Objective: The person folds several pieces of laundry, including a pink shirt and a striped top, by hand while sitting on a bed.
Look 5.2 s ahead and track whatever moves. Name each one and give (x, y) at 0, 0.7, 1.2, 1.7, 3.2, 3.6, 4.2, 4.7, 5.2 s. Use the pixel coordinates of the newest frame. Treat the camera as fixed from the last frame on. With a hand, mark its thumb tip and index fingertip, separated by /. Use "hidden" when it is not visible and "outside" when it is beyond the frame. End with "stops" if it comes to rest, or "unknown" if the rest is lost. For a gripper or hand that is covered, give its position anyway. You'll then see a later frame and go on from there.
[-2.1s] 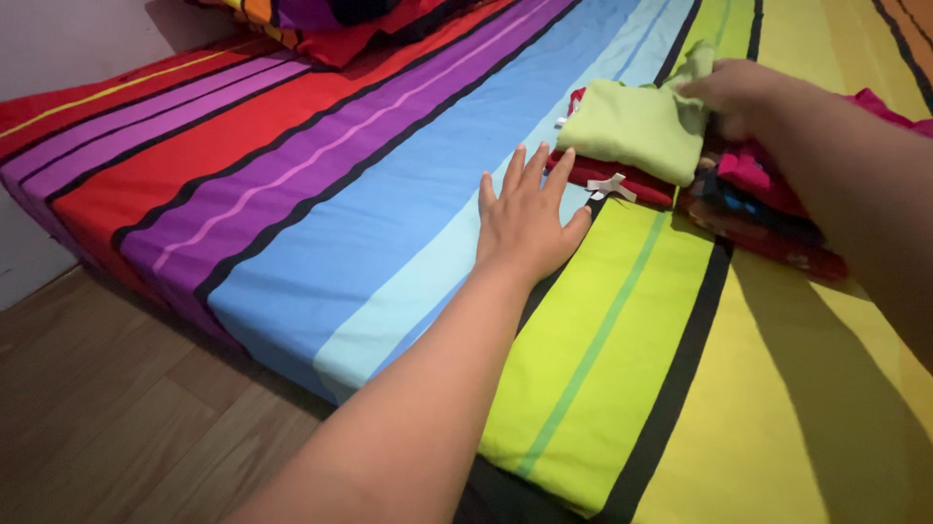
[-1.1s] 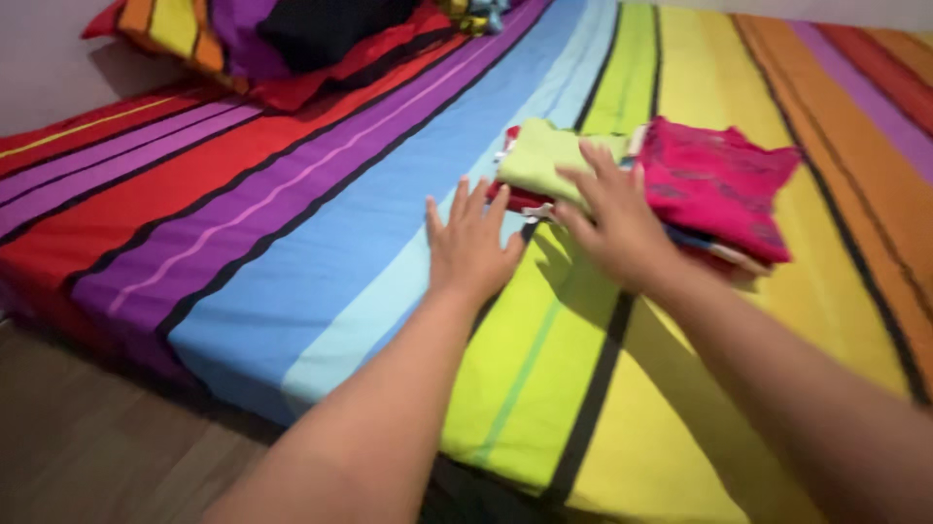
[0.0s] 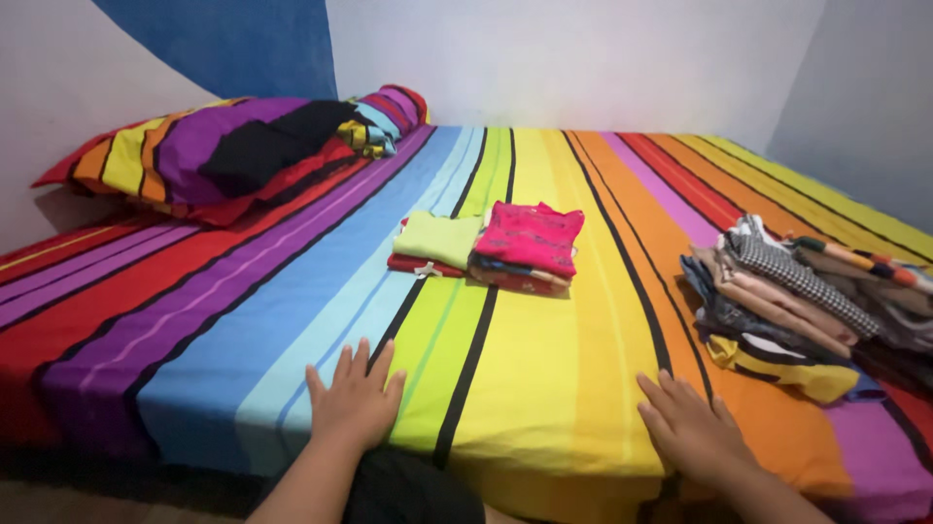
multicolored striped top with red straps: (860, 262) (860, 262) (860, 262) (860, 262) (598, 368) (590, 411) (624, 440) (610, 391) (570, 328)
left hand: (398, 374)/(385, 341) (432, 378)/(398, 348) (672, 384)/(649, 336) (664, 393)/(643, 352) (575, 334)/(611, 343) (599, 379)/(627, 357) (547, 396)/(572, 376) (376, 393)/(417, 342) (367, 326)/(405, 288)
right hand: (647, 411)/(646, 377) (672, 443)/(677, 397) (722, 432)/(710, 407) (850, 243)/(885, 194) (616, 437)/(601, 408) (708, 378)/(676, 376) (704, 422)/(663, 401) (904, 422)/(839, 376) (787, 310)/(725, 278)

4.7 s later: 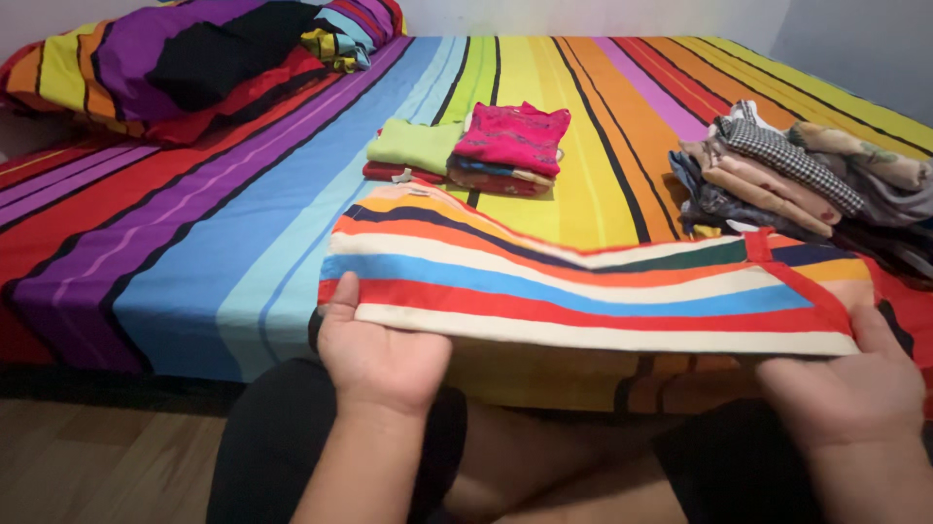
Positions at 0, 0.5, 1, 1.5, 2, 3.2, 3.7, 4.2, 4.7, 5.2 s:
multicolored striped top with red straps: (590, 295) (548, 237) (520, 264) (515, 275) (520, 278) (503, 277) (522, 279) (549, 270) (540, 257) (593, 250)
left hand: (353, 272)/(394, 226) (343, 219)/(380, 181) (332, 273)/(360, 247) (317, 279)/(346, 255) (369, 263)/(367, 269) (366, 271)/(337, 271) (375, 232)/(356, 231) (479, 203)/(467, 213) (522, 257)/(499, 206) (525, 308)/(556, 244)
right hand: (862, 281)/(807, 243) (764, 190)/(707, 163) (605, 239)/(623, 200) (557, 261)/(565, 235) (491, 267)/(516, 236) (405, 282)/(413, 246) (453, 279)/(471, 239) (481, 186)/(452, 204) (542, 200)/(521, 215) (641, 213)/(621, 231)

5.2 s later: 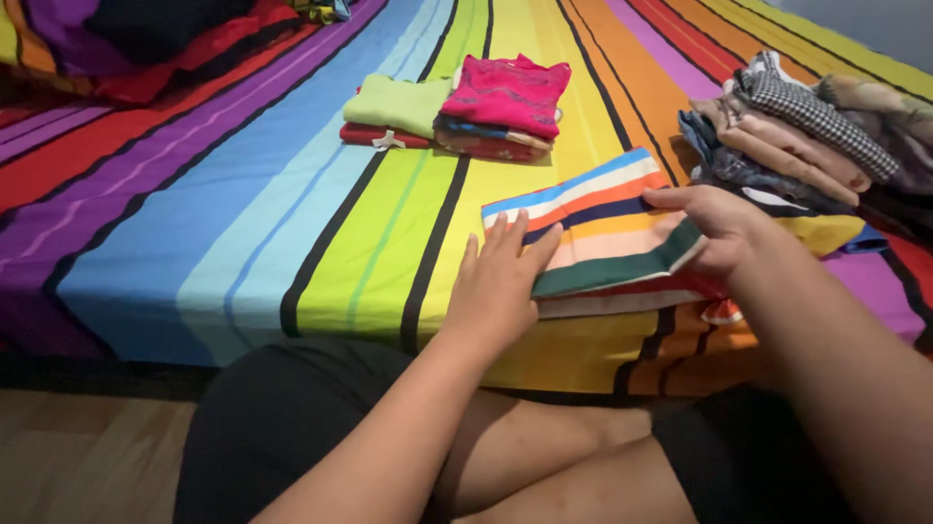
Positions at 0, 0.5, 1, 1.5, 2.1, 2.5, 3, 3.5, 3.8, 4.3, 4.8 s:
multicolored striped top with red straps: (598, 237) (620, 241) (621, 240) (626, 256) stops
left hand: (519, 298)/(554, 226) (536, 307)/(559, 248) (574, 307)/(556, 245) (615, 238)/(602, 201) (607, 260)/(550, 206) (598, 263)/(536, 205) (590, 290)/(516, 209) (586, 300)/(516, 211) (588, 303)/(518, 211) (591, 308)/(517, 213) unknown
right hand: (649, 189)/(624, 209) (682, 196)/(664, 200) (674, 224)/(676, 225) (640, 199)/(655, 162) (600, 229)/(601, 199) (627, 223)/(638, 193) (671, 223)/(675, 204) (575, 245)/(587, 200) (575, 255)/(575, 219) (623, 237)/(624, 207) (654, 224)/(662, 199)

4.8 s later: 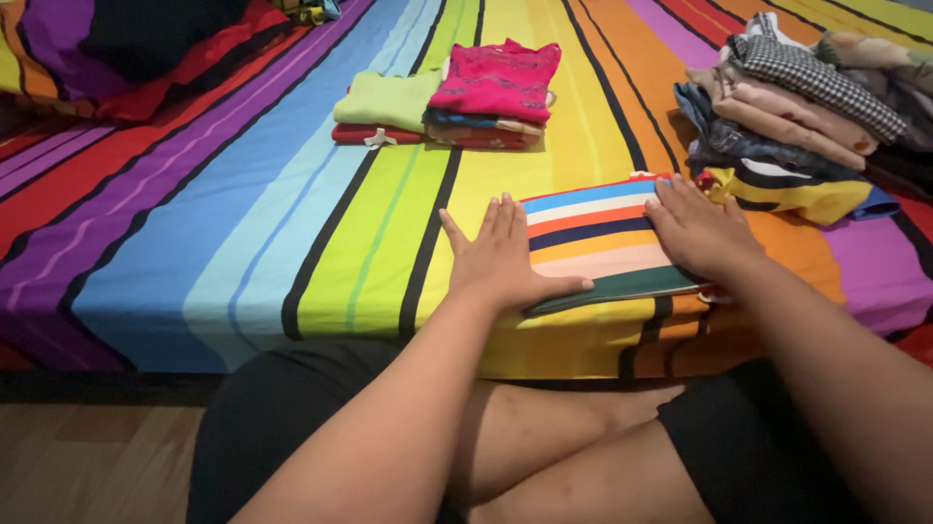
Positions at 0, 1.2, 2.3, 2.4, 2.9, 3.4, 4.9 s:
multicolored striped top with red straps: (605, 240) (644, 218) (645, 345) (640, 354) (604, 376) (575, 358) (481, 240)
right hand: (654, 206)/(663, 180) (685, 198)/(694, 173) (749, 216)/(643, 215) (739, 220)/(652, 215) (692, 269)/(646, 264) (686, 245)/(654, 236) (515, 159)/(506, 166)

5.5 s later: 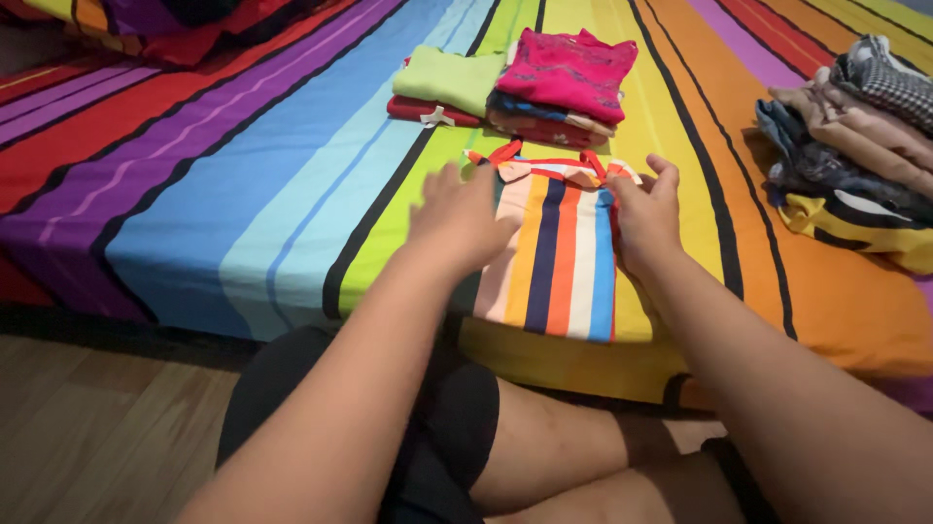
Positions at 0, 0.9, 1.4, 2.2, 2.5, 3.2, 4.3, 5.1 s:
left hand: (514, 229)/(486, 175) (555, 220)/(530, 170) (547, 220)/(518, 172) (522, 224)/(516, 180) (525, 224)/(519, 182) (552, 237)/(518, 180) (489, 187)/(455, 145) (489, 175)/(466, 152)
right hand: (608, 177)/(647, 155) (566, 191)/(600, 140) (568, 295)/(576, 244) (532, 229)/(538, 188) (540, 220)/(553, 186) (603, 248)/(608, 202) (578, 193)/(569, 171) (576, 203)/(575, 168)

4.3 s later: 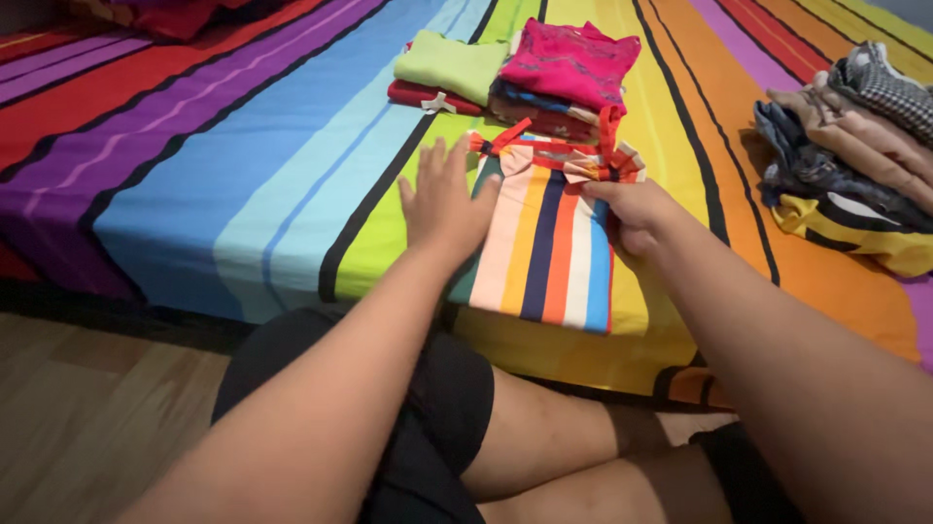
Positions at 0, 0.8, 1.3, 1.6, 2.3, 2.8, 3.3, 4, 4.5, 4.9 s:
multicolored striped top with red straps: (539, 237) (537, 236) (536, 230) (541, 213) (594, 71) (584, 45) (640, 119) (523, 103) (593, 116) (544, 226)
left hand: (496, 182)/(463, 139) (496, 170)/(472, 147) (491, 162)/(468, 152) (489, 151)/(478, 167) (546, 11)/outside outside (577, 60)/(534, 73) (498, 107)/(558, 77) (404, 110)/(455, 19) (283, 213)/(333, 164)
right hand: (582, 191)/(574, 169) (581, 201)/(581, 166) (596, 161)/(592, 158) (605, 125)/(596, 124) outside outside (650, 50)/(639, 34) (557, 120)/(531, 104) (743, 86)/(696, 52) (758, 253)/(744, 223)

